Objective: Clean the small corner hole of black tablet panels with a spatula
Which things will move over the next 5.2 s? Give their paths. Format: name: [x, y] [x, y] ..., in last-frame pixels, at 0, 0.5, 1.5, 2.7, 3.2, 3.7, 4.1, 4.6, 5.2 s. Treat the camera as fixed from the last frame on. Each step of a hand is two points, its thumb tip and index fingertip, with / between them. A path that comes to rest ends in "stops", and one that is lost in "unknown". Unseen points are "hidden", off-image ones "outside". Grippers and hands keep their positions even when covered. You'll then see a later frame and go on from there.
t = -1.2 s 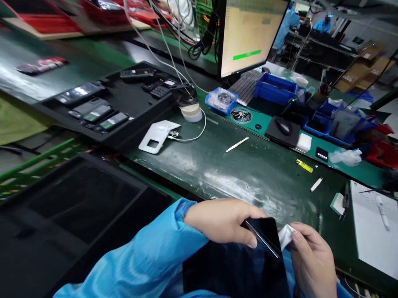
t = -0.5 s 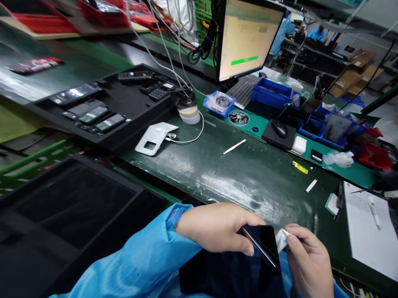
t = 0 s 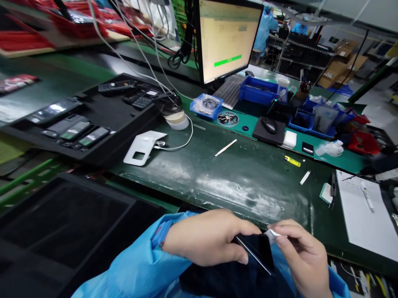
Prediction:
small white wipe: [272, 234] [268, 239] [270, 237] [287, 206] stops
white and teal rectangular scraper: [326, 193] [326, 193] [326, 193] [328, 192] [311, 200] [293, 216] [289, 227] [285, 229] [285, 230]
left hand: [246, 266]/[259, 259] [250, 269]/[259, 262] [253, 251]/[260, 245] [250, 255]/[255, 251] [250, 254]/[254, 250] [251, 256]/[255, 252] [252, 257]/[256, 253] stops
right hand: [276, 236]/[273, 234] [274, 243]/[266, 239] [271, 234]/[268, 233] [321, 192]/[332, 196] [315, 203]/[308, 193] [303, 216]/[286, 211] [295, 240]/[288, 223] [292, 242]/[283, 224] [292, 242]/[283, 225]

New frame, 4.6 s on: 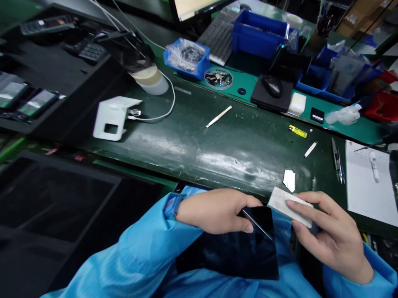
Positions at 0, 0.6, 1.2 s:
white and teal rectangular scraper: [290, 207] [289, 206] [288, 216]
right hand: [296, 218]/[288, 202] [295, 218]/[288, 202] [284, 229]/[293, 215]

